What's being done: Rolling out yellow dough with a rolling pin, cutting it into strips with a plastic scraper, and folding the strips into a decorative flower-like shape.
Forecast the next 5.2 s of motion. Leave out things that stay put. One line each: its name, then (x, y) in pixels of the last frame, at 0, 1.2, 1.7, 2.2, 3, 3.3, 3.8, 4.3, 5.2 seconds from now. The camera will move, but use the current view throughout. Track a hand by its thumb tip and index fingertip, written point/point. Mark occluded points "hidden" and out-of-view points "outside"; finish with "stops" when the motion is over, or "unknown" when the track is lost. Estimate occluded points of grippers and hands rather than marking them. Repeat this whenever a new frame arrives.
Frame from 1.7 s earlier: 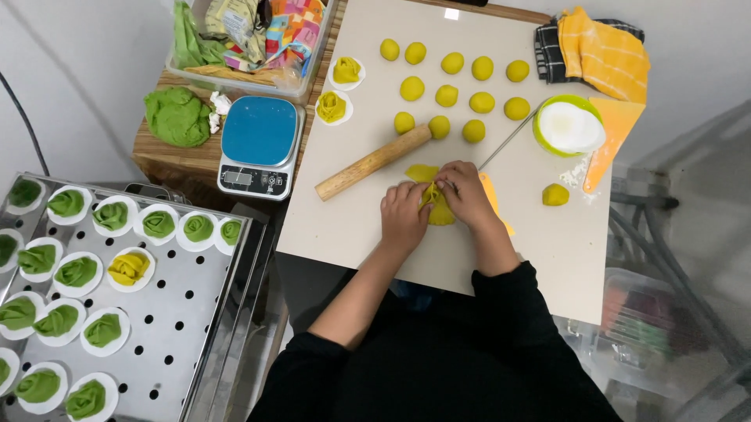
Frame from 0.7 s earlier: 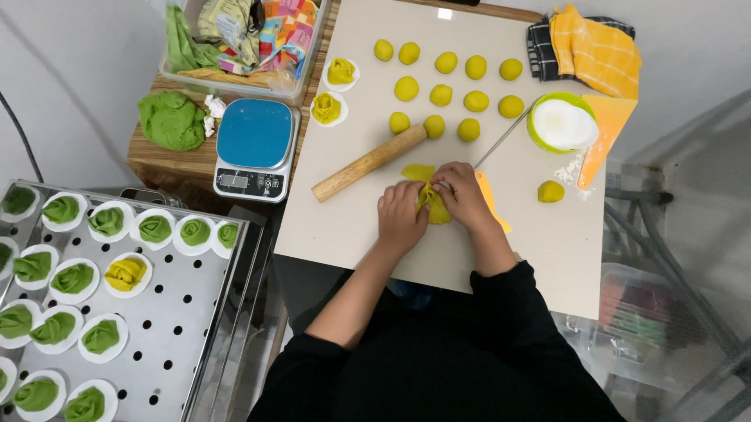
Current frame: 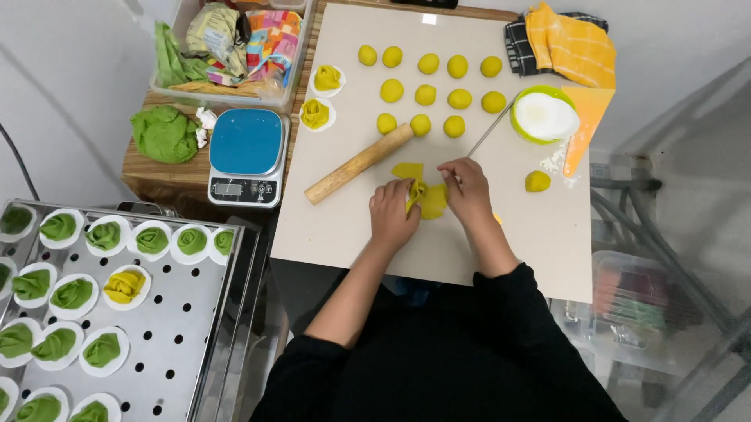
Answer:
left hand: (416, 204)/(412, 183) (412, 223)/(402, 190) (417, 214)/(414, 209) (422, 210)/(417, 201) (414, 203)/(414, 206) (415, 202)/(415, 207) (421, 205)/(418, 204) (415, 200)/(413, 201) (409, 201)/(411, 202)
right hand: (446, 170)/(439, 170) (430, 217)/(432, 209) (429, 204)/(433, 204) (432, 208)/(432, 205) (431, 205)/(431, 203) (428, 203)/(430, 206) (430, 200)/(436, 199) (428, 209)/(436, 197) (431, 200)/(433, 195)

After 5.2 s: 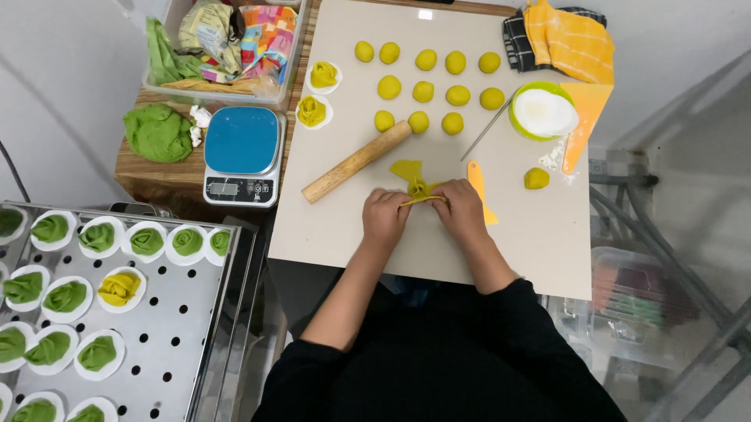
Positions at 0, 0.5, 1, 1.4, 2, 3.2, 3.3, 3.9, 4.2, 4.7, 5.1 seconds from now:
left hand: (408, 200)/(411, 201) (407, 199)/(407, 197) (404, 197)/(401, 188) (405, 190)/(407, 185) (403, 189)/(406, 185) (402, 189)/(405, 187) (401, 190)/(405, 187) (401, 190)/(407, 189) (410, 199)/(405, 197) (419, 206)/(411, 193) (421, 209)/(410, 192)
right hand: (431, 199)/(433, 193) (429, 201)/(436, 196) (429, 199)/(437, 193) (438, 194)/(436, 187) (432, 192)/(436, 182) (430, 186)/(434, 182) (431, 186)/(434, 182) (435, 183)/(436, 180) stops

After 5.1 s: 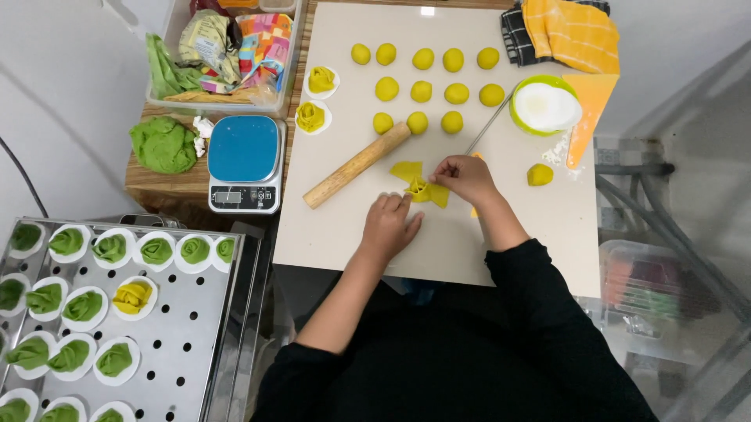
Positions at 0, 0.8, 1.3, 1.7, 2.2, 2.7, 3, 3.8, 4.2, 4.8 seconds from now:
left hand: (420, 212)/(409, 195) (405, 207)/(400, 190) (411, 211)/(407, 197) (393, 200)/(395, 187) (403, 172)/(404, 168) (406, 171)/(405, 168) (405, 174)/(409, 173) (412, 174)/(405, 168) (404, 177)/(403, 172) (403, 171)/(401, 170)
right hand: (435, 180)/(436, 178) (439, 171)/(440, 170) (441, 170)/(441, 170) (443, 168)/(442, 166) (423, 160)/(414, 154) (424, 164)/(422, 165) (416, 167)/(417, 169) stops

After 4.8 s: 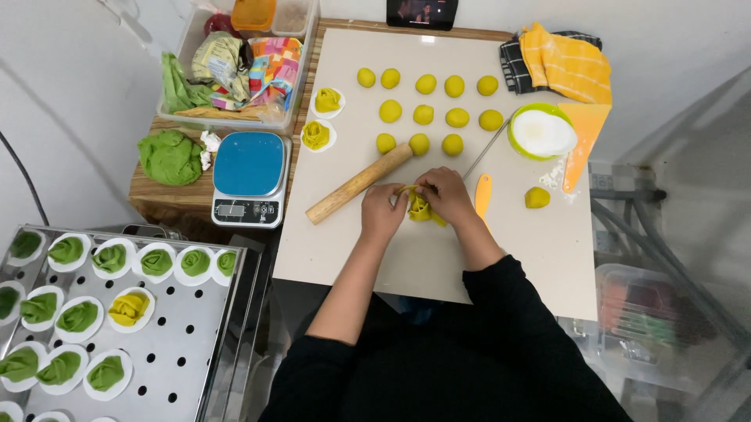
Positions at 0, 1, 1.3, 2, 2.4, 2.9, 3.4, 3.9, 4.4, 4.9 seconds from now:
right hand: (416, 187)/(417, 190) (445, 171)/(430, 160) outside outside (456, 195)/(450, 186) (420, 188)/(419, 190) (422, 189)/(417, 182) (422, 190)/(419, 192) (421, 191)/(419, 188) (420, 192)/(419, 194)

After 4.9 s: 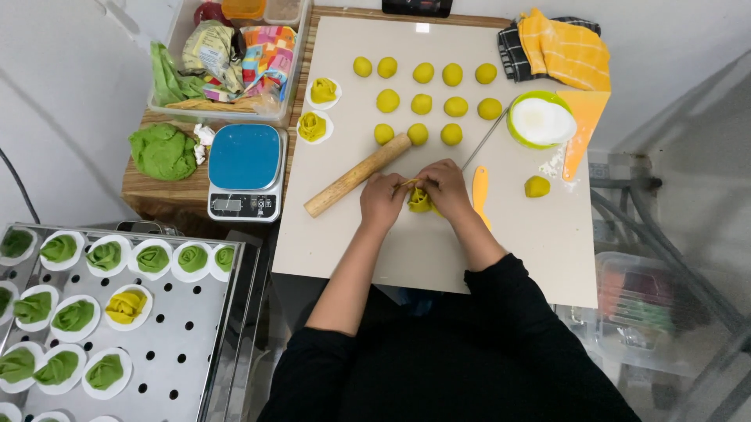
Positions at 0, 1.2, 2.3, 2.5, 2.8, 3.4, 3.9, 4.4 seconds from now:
left hand: (406, 185)/(406, 187) (406, 184)/(406, 184) (410, 201)/(408, 189) (409, 197)/(409, 193) (409, 195)/(408, 193) (410, 212)/(407, 185) stops
right hand: (419, 181)/(418, 184) (421, 179)/(416, 179) (428, 184)/(425, 183) (430, 185)/(427, 182) (432, 189)/(428, 177) (431, 192)/(427, 178) (439, 190)/(436, 179) (484, 169)/(470, 154)

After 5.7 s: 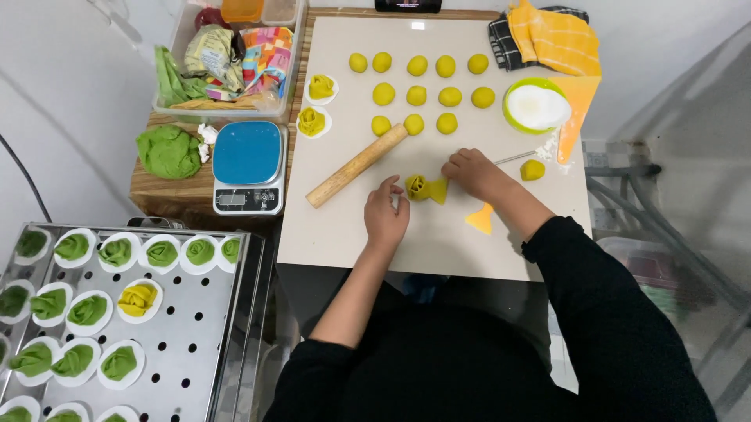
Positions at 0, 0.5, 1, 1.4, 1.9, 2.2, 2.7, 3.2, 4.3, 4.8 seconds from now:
thin metal rod: (502, 161) (503, 199) (565, 196) (438, 211) (433, 214) stops
small orange plastic scraper with handle: (482, 215) (497, 192) (500, 169) (500, 175) stops
left hand: (401, 199)/(398, 180) (401, 197)/(400, 182) (401, 199)/(401, 183) (418, 207)/(408, 223) (432, 219)/(419, 221) (433, 217)/(418, 220) (433, 214)/(417, 219) (433, 211)/(417, 218) (435, 217)/(416, 220) (429, 212)/(416, 219)
right hand: (453, 175)/(451, 177) (431, 205)/(433, 189) (493, 198)/(488, 197) (406, 279)/(428, 263) (429, 237)/(438, 240) (431, 197)/(430, 169) (428, 204)/(429, 169) (421, 202)/(421, 168) (419, 200)/(426, 167) (420, 196)/(427, 163)

